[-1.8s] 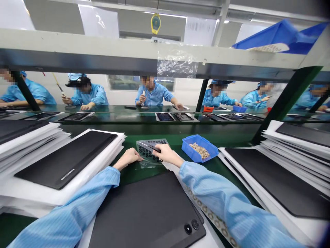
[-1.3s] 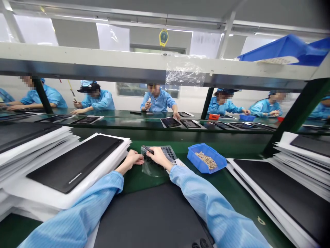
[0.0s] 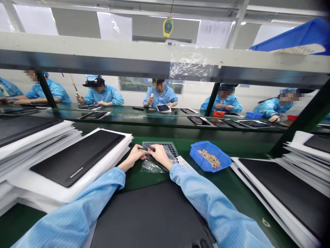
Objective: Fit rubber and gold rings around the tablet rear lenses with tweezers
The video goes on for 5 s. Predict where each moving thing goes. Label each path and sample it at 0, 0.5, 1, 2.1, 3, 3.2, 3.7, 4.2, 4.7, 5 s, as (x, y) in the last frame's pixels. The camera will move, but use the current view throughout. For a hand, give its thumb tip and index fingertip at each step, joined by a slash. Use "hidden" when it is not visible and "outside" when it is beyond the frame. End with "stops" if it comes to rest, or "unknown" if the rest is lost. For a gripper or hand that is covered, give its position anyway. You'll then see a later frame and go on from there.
black tweezers: (150, 147) (181, 164) (222, 226) outside outside outside outside outside outside outside
right hand: (149, 151)/(149, 153) (176, 177)/(176, 181) (204, 240)/(210, 245) (230, 238)/(222, 245) (219, 239)/(223, 246) (219, 241)/(222, 247) (221, 238)/(223, 246) (221, 239)/outside (220, 240)/(220, 247) (222, 242)/(222, 247)

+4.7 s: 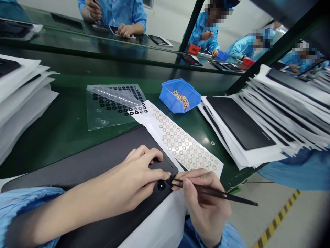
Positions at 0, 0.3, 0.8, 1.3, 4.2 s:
black tweezers: (214, 192) (214, 193) (211, 183) (210, 184) (156, 125)
black rubber ring: (170, 179) (169, 179) (171, 180) (171, 180) (184, 227)
right hand: (186, 177)/(187, 185) (187, 177)/(188, 184) (188, 181)/(192, 182) (187, 181)/(190, 181) (150, 133)/(156, 141)

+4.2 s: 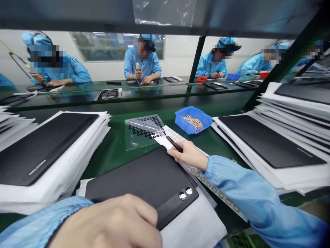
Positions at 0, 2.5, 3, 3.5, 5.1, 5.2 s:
black tweezers: (174, 144) (217, 118) (210, 116) (207, 123) (211, 127) (202, 130)
black tablet back cover: (139, 189) (142, 132) (170, 139) (166, 184) hidden (46, 138)
white foam sheet: (191, 226) hidden hidden (137, 151) hidden (55, 168)
black rubber ring: (189, 191) (221, 161) (223, 166) (241, 176) hidden hidden
right hand: (170, 151)/(176, 157) (201, 120)/(199, 118) (193, 119)/(195, 122) (192, 132)/(191, 132) (202, 114)/(199, 133) (194, 119)/(193, 135)

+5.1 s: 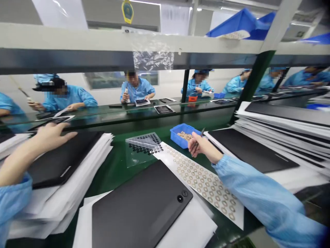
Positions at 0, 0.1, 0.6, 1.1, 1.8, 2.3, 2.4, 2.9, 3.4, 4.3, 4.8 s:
black tweezers: (198, 141) (192, 144) (181, 144) (184, 148) (196, 169) (197, 169) (197, 169) (200, 170) (203, 171) (196, 124) (184, 121)
gold ring: hidden hidden hidden (176, 158) (186, 187) (186, 187) (186, 187) (186, 187) (187, 185) (188, 131) hidden
right hand: (190, 131)/(190, 147) (184, 135)/(186, 149) (173, 146)/(176, 148) (177, 148)/(181, 151) (190, 169)/(192, 177) (190, 169)/(193, 177) (190, 169)/(193, 178) (190, 175)/(193, 180) (193, 176)/(193, 179) (191, 127)/(191, 127) (183, 127)/(185, 126)

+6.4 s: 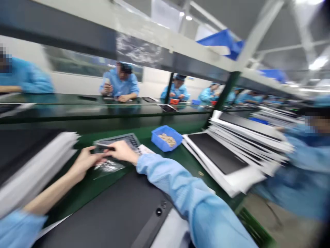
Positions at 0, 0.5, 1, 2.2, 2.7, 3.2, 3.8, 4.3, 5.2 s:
black tweezers: (105, 147) (113, 144) (124, 140) (173, 195) (190, 195) (187, 194) (186, 189) (185, 188) (183, 186)

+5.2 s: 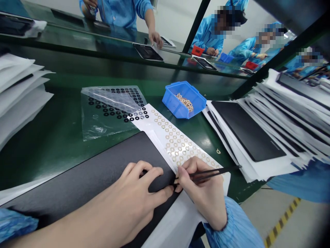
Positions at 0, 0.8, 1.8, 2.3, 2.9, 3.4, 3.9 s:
left hand: (151, 196)/(174, 187) (150, 198)/(174, 190) (151, 198)/(175, 187) (151, 198)/(175, 188) (153, 196)/(165, 190) stops
right hand: (178, 167)/(187, 182) (174, 170)/(187, 181) (183, 183)/(185, 174) (181, 182)/(185, 177) (183, 180)/(188, 175) (187, 181)/(191, 178) (183, 181)/(188, 178)

